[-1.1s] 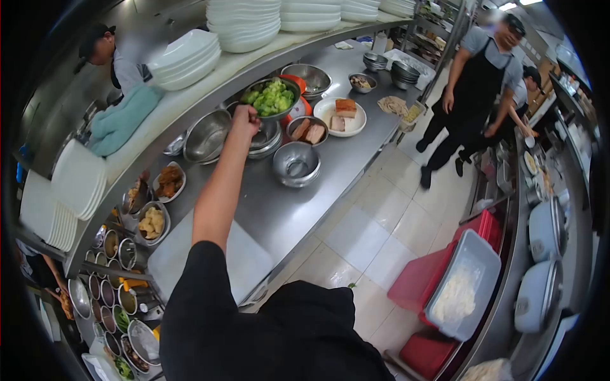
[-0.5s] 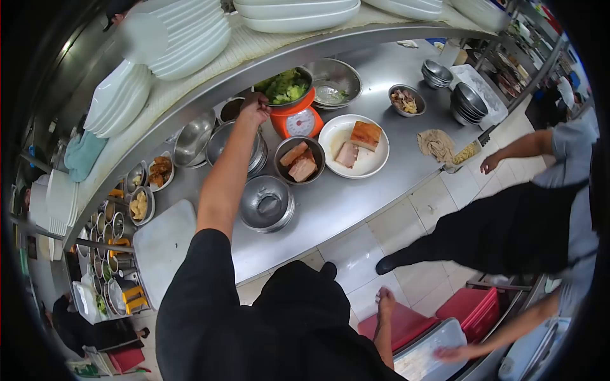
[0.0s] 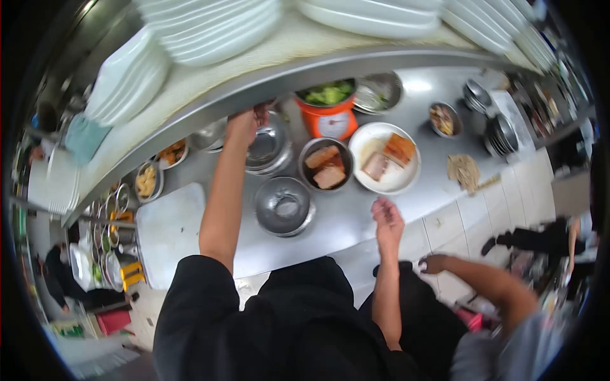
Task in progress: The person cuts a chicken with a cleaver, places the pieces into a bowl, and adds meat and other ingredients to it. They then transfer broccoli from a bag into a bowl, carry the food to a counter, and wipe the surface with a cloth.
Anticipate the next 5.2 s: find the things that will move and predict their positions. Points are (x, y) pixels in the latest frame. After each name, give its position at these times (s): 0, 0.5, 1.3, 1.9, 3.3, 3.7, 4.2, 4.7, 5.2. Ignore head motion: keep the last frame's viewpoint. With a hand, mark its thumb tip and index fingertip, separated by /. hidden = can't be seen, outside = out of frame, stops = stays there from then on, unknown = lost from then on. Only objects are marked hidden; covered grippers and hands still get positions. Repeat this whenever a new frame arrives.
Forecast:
steel bowl of broccoli: (325, 92) (374, 88) (444, 88) (450, 83) stops
white dish of fried chicken: (173, 152) (172, 161) (172, 180) (305, 186) (507, 314) (529, 265) (550, 266) (540, 301) hidden
left hand: (259, 91)/(260, 98) (172, 156)/(175, 152) (175, 197)/(175, 192) (299, 226)/(284, 212) (500, 301)/(501, 300) (525, 260)/(523, 256) (547, 261)/(546, 259) (536, 299)/(534, 298) (530, 245)/(527, 247)
right hand: (376, 203)/(379, 197) (355, 94)/(350, 103) (458, 88)/(455, 92) (456, 121)/(448, 130) (497, 329)/(494, 326) (471, 327)/(468, 326) (497, 312)/(494, 312) (518, 310)/(516, 311) (530, 282)/(529, 284)

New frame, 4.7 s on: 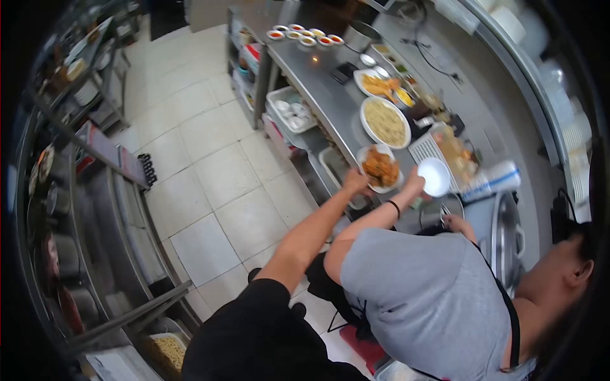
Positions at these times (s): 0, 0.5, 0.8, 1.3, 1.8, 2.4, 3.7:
left hand: (371, 176)/(366, 172) (252, 266)/(256, 268) (250, 368)/(254, 369) outside outside outside outside
right hand: (379, 243)/(380, 244) (329, 224)/(332, 223) (284, 283)/(287, 281) (306, 319)/(309, 317) outside outside outside

